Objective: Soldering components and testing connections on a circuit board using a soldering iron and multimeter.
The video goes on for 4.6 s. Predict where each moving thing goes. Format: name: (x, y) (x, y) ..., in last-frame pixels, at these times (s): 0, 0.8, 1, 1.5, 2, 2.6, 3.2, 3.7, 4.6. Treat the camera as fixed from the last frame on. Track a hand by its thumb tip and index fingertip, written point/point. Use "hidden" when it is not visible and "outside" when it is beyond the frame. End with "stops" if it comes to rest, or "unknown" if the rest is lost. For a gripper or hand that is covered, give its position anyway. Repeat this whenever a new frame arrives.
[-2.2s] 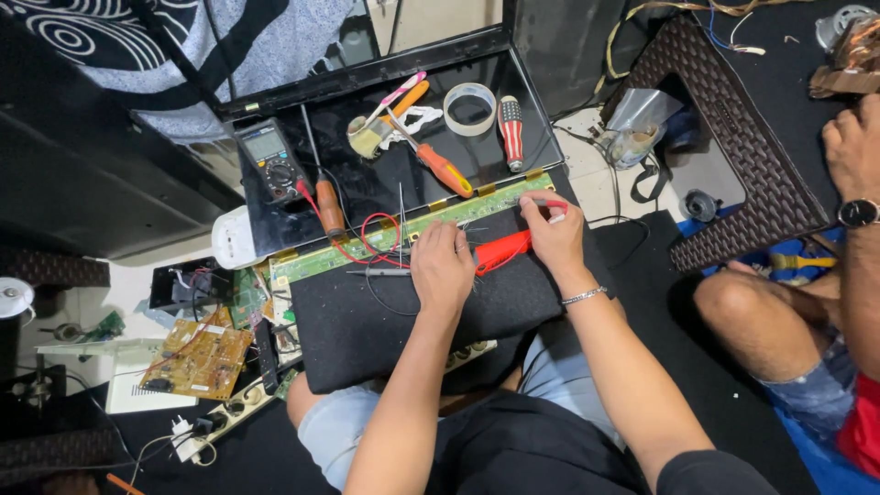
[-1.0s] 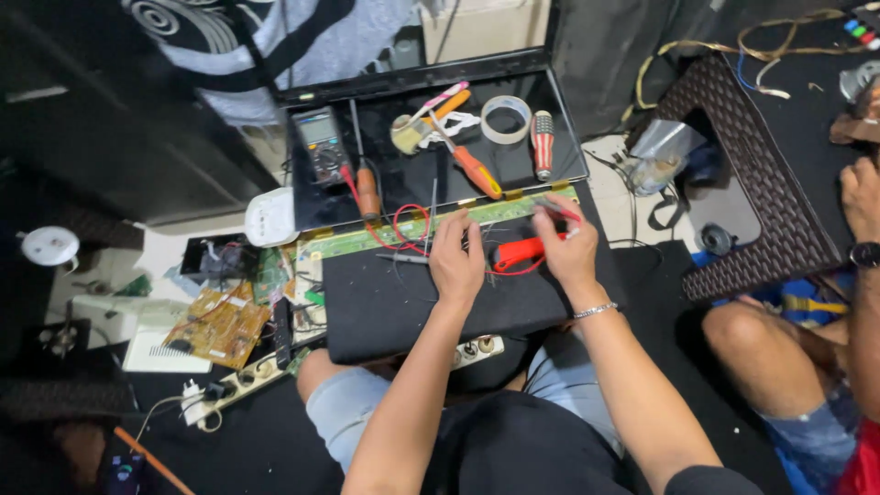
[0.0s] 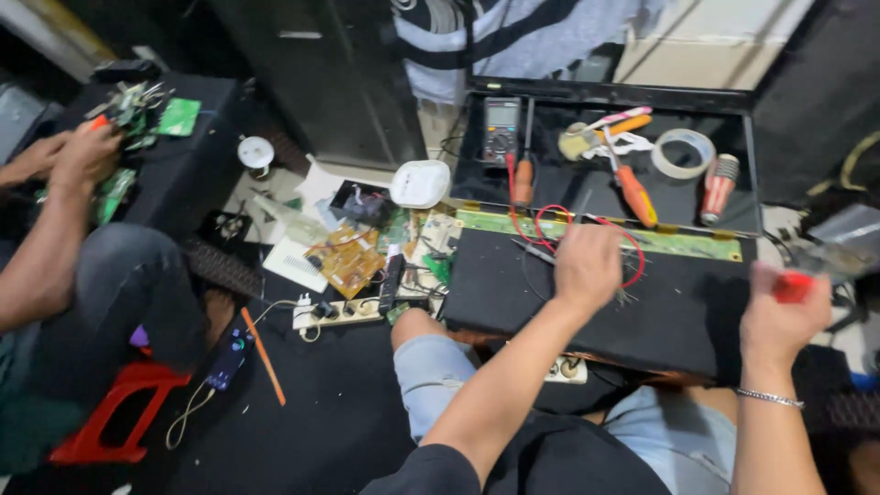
red utility knife: (792, 286) (772, 298) (765, 295) (757, 297) (755, 296) (754, 295) (750, 296) (742, 294) (739, 294)
left hand: (616, 240)/(620, 234) (655, 274)/(651, 271) stops
right hand: (764, 266)/(783, 280) (718, 265)/(724, 258) (718, 263)/(723, 257) (707, 266)/(712, 258) (703, 265)/(710, 256) (704, 266)/(710, 257) (702, 266)/(708, 256) (686, 263)/(695, 253) (686, 264)/(696, 253)

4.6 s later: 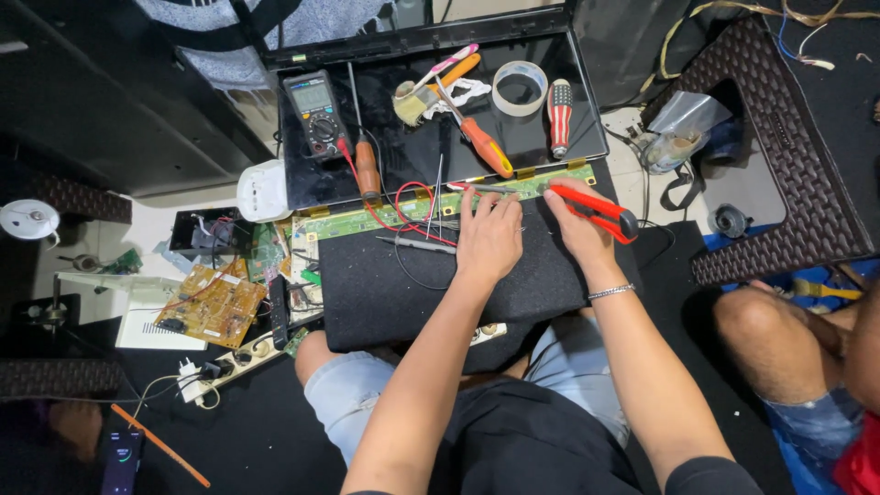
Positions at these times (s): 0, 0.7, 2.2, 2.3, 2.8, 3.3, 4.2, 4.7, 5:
grey multimeter probe with black lead: (421, 245) (421, 245) (421, 245) (421, 245) (421, 245) (421, 245) (421, 245) (421, 245) (478, 275)
left hand: (521, 211)/(514, 211) (518, 211)/(512, 213) (517, 211)/(511, 213) (517, 211)/(511, 213) (518, 209)/(510, 212) (518, 209)/(511, 209) (523, 208)/(519, 208) (512, 248)/(491, 199) (475, 243)/(442, 218)
right hand: (543, 193)/(548, 179) (549, 190)/(553, 178) (546, 190)/(550, 178) (550, 189)/(554, 176) (552, 184)/(557, 172) (549, 184)/(552, 173) (559, 177)/(563, 165) stops

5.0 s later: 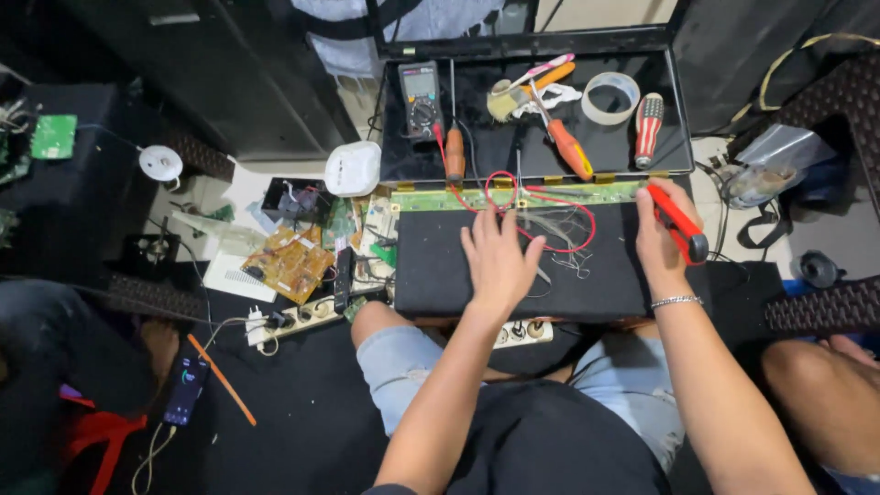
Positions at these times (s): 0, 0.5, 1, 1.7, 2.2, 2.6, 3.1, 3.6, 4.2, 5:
red utility knife: (674, 220) (675, 219) (711, 222) (696, 218) (684, 223) (680, 223) (675, 221) (673, 221) (671, 220) (681, 221)
grey multimeter probe with black lead: (540, 272) (520, 247) stops
left hand: (542, 241)/(513, 212) (535, 230)/(527, 201) (543, 236)/(534, 219) (630, 245)/(627, 201) (625, 246)/(609, 209) stops
right hand: (638, 190)/(649, 181) (637, 191)/(647, 180) (671, 187)/(676, 184) (657, 192)/(659, 189) (640, 195)/(643, 189) (636, 198)/(638, 190) (627, 197)/(633, 187) (628, 195)/(632, 184) (625, 196)/(630, 185) (635, 195)/(638, 186)

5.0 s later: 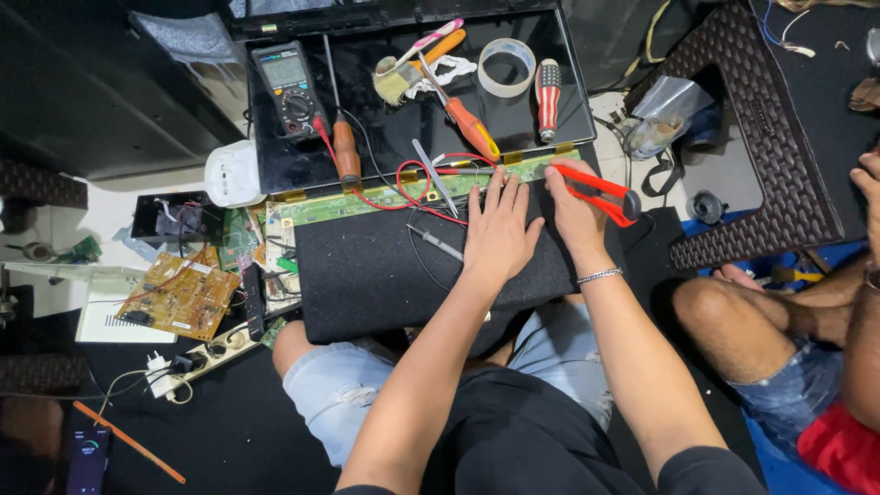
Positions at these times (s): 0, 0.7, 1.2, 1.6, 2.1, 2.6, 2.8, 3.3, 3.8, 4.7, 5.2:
red utility knife: (593, 191) (596, 189) (596, 189) (595, 189) (596, 191) (576, 202) (586, 195) stops

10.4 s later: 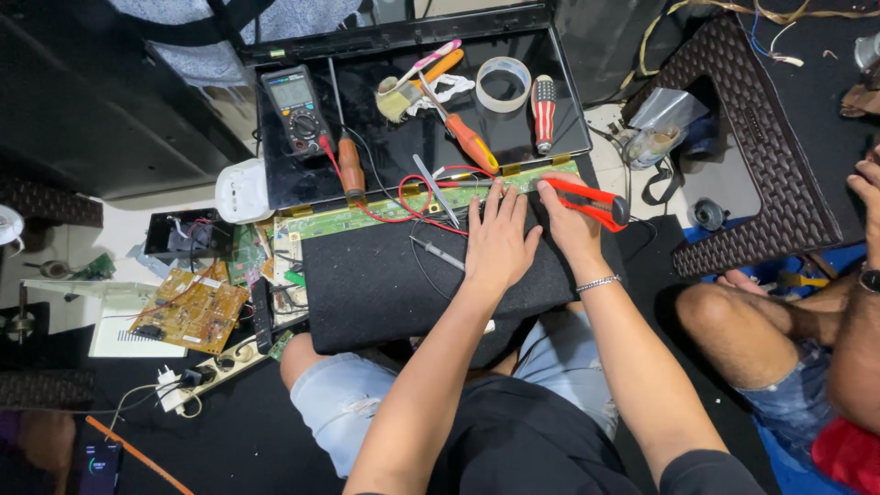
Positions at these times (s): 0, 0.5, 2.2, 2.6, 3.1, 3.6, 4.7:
red utility knife: (584, 199) (580, 199) (565, 223) stops
orange soldering iron: hidden hidden (562, 189) (572, 194) (604, 170) (702, 175) (609, 200)
right hand: (540, 185)/(540, 176) (536, 185)/(536, 174) (580, 212)/(562, 218) (578, 210)/(567, 202) (619, 177)/(617, 184) (734, 179)/(725, 179) (575, 220)/(598, 189)

